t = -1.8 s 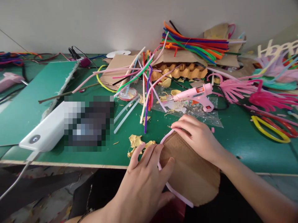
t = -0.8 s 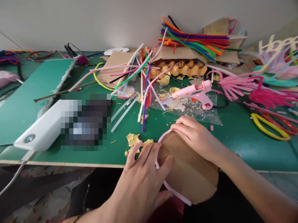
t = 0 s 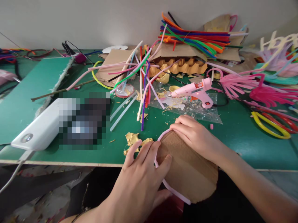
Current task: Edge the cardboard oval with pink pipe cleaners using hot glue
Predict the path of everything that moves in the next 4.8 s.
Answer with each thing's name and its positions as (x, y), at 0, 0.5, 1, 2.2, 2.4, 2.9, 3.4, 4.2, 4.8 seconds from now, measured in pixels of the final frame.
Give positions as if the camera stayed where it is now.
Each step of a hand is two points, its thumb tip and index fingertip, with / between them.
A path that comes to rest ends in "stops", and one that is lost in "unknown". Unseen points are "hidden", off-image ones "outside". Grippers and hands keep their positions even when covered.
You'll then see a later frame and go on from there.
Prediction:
right hand: (174, 130)/(171, 135) (174, 130)/(171, 136) (179, 128)/(171, 130) (179, 127)/(171, 133) (179, 126)/(170, 127) (177, 128)/(169, 133) (176, 127)/(167, 133) (176, 128)/(168, 133) (176, 127)/(170, 132)

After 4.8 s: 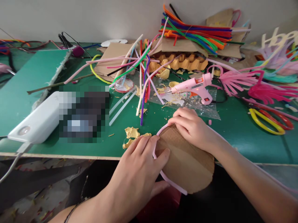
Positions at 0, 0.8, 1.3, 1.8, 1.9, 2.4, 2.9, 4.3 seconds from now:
brown cardboard oval: (185, 159) (185, 158) (185, 157) (183, 143) (183, 146) (188, 143) (193, 146) (199, 143)
long pale pink pipe cleaner: (164, 126) (165, 126) (173, 122) (183, 113) (185, 113) (193, 111) (195, 114) (207, 109)
clump of yellow scraps: (133, 136) (133, 136) (133, 136) (133, 136) (133, 136) (140, 134) (146, 164) hidden
left hand: (166, 178)/(167, 153) (166, 179)/(167, 153) (165, 179)/(166, 153) (150, 148)/(156, 127) (144, 140)/(152, 124) (138, 136)/(146, 129) (141, 166)/(154, 161) (156, 195)/(148, 190)
right hand: (175, 121)/(168, 126) (175, 121)/(169, 127) (177, 121)/(173, 121) (192, 109)/(189, 114) (194, 108)/(191, 114) (206, 107)/(200, 112) (205, 110)/(201, 116) (221, 107)/(213, 112)

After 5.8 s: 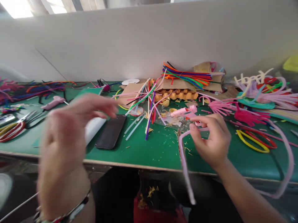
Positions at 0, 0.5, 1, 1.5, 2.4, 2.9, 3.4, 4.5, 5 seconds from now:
brown cardboard oval: (185, 162) (197, 162) (191, 157) (189, 156) (190, 157) (190, 158) (191, 158) (177, 138) (176, 135)
left hand: (75, 100)/(118, 108) (150, 124)/(155, 137) (151, 132)/(164, 129) (160, 130)/(170, 130) (156, 139)/(169, 143) (160, 131)/(170, 133) (155, 140)/(168, 141) (163, 138)/(160, 113) (163, 141)/(168, 122)
right hand: (190, 125)/(189, 122) (196, 123)/(192, 123) (193, 122)/(189, 121) (192, 122)/(188, 122) (192, 122)/(188, 123) (193, 123)/(188, 123) (193, 123)/(189, 123) (184, 129)/(186, 123) (187, 131)/(194, 138)

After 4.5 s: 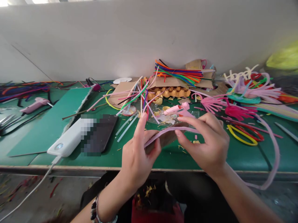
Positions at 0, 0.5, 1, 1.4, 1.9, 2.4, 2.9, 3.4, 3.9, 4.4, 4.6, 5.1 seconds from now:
brown cardboard oval: (169, 137) (167, 134) (170, 132) (166, 134) (168, 134) (169, 135) (165, 142) (166, 144) (165, 146) (169, 139) stops
long pale pink pipe cleaner: (176, 128) (175, 131) (177, 133) (178, 135) (180, 134) (180, 135) (174, 124) (172, 124) (174, 135) (180, 132) stops
left hand: (155, 138)/(149, 111) (155, 141)/(157, 120) (159, 145)/(166, 132) (160, 150)/(173, 141) (155, 147)/(161, 136) (159, 148)/(167, 151) (150, 135)/(144, 117) (155, 135)/(152, 121) (152, 136)/(153, 143) (149, 132)/(154, 135) (147, 132)/(153, 132) (151, 133)/(156, 131)
right hand: (177, 127)/(178, 120) (179, 129)/(187, 136) (181, 130)/(187, 137) (182, 130)/(188, 138) (185, 131)/(191, 139) (185, 132)/(191, 140) (181, 128)/(178, 127) (180, 127)/(176, 130) (180, 137)/(181, 142) (186, 135)/(189, 138) (184, 136)/(187, 140) (184, 135)/(185, 139)

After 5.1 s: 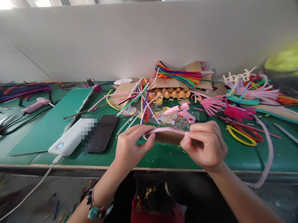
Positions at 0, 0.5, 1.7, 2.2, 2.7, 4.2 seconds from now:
brown cardboard oval: (170, 138) (173, 136) (174, 133) (175, 134) (175, 134) (174, 132)
long pale pink pipe cleaner: (180, 131) (180, 127) (182, 121) (182, 122) (183, 122) (182, 119)
left hand: (152, 132)/(156, 130) (134, 125)/(150, 121) (97, 141)/(89, 122) (93, 139)/(88, 122) (96, 144)/(87, 121) (160, 160)/(173, 161)
right hand: (183, 134)/(185, 138) (185, 130)/(186, 133) (188, 124)/(189, 126) (189, 125)/(189, 127) (189, 125)/(189, 127) (189, 122)/(189, 124)

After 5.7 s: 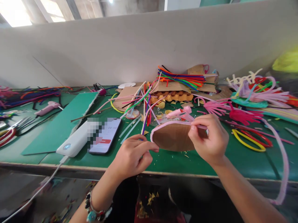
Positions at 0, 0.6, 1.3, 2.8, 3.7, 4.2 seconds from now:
brown cardboard oval: (176, 138) (177, 139) (178, 140) (168, 149) stops
long pale pink pipe cleaner: (185, 123) (186, 124) (186, 126) (173, 141) stops
left hand: (146, 147)/(160, 152) (144, 136)/(157, 128) (154, 139)/(156, 124) (164, 145)/(166, 146) (152, 137)/(158, 125) (159, 149)/(159, 120)
right hand: (192, 125)/(191, 127) (194, 125)/(194, 128) (192, 127)/(193, 129) (180, 141)/(179, 144) (181, 139)/(179, 139) (180, 139)/(179, 138)

